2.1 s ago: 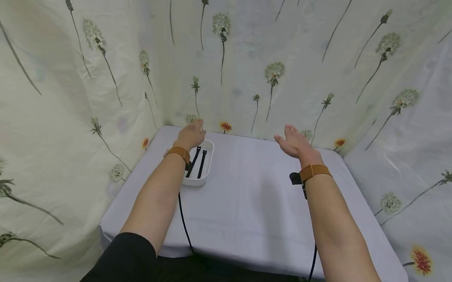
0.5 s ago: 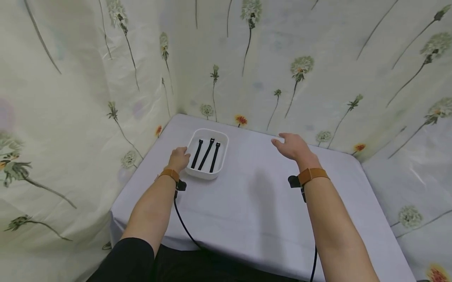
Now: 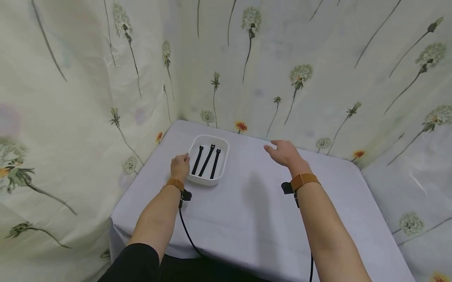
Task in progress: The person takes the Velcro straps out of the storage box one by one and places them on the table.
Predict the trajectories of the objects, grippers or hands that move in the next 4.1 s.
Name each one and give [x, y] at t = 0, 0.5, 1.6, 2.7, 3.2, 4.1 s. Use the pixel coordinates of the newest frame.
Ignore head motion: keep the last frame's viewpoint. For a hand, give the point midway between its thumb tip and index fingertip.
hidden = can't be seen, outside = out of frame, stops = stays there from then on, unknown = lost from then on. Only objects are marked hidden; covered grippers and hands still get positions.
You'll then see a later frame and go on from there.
right hand: [276, 144] [263, 146] [240, 149] [218, 159] [211, 166] [212, 171]

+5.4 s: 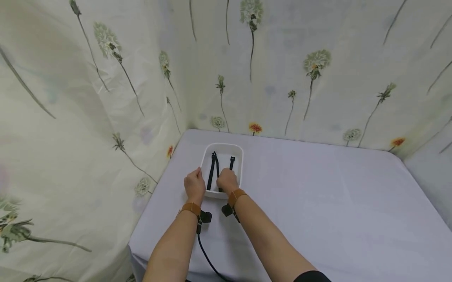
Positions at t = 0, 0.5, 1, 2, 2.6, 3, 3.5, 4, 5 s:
black Velcro strap: [218, 169] [220, 170] [221, 167] [243, 153] [259, 159] [265, 165] [266, 176] [265, 179] [268, 182]
right hand: [230, 180] [230, 177] [233, 174] [251, 166] [265, 172] [272, 176] [273, 187] [273, 191] [273, 183]

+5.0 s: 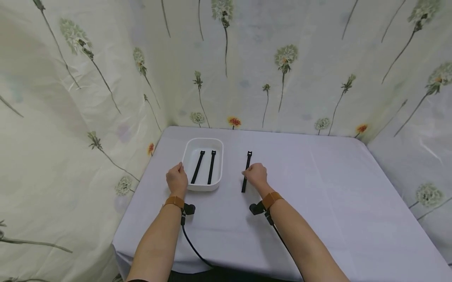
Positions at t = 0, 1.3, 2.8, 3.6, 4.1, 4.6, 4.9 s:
right hand: [252, 173] [224, 162] [206, 174] stops

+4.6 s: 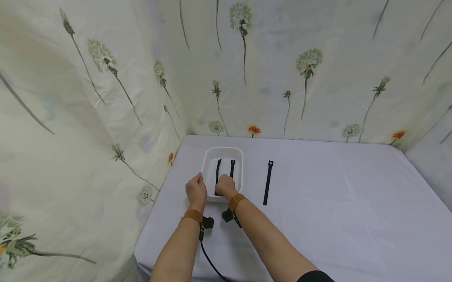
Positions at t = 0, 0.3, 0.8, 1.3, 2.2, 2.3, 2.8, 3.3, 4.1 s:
black Velcro strap: [217, 175] [216, 175] [216, 172] [220, 163] [243, 161] [248, 162] [262, 163] [274, 171] [286, 183]
right hand: [228, 186] [227, 186] [227, 182] [230, 176] [252, 176] [255, 177] [268, 178] [280, 185] [292, 194]

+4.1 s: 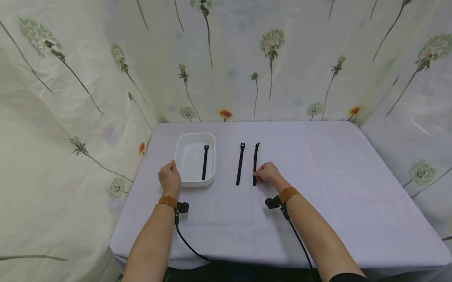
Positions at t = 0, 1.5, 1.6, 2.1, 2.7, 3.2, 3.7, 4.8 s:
right hand: [263, 173] [264, 170] [263, 168] [249, 158] [228, 152] [213, 157] [211, 162] [207, 170]

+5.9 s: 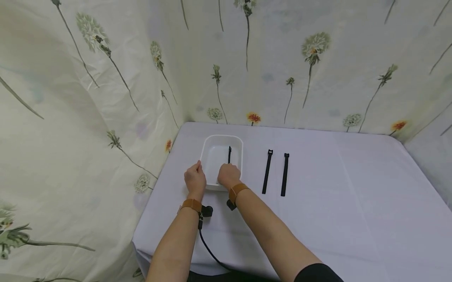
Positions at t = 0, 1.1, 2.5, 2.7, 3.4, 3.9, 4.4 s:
black Velcro strap: [229, 161] [220, 155] [264, 153] [276, 156] [297, 162] [308, 172] [306, 176]
right hand: [232, 177] [234, 171] [277, 167] [289, 170] [310, 177] [320, 185] [318, 189]

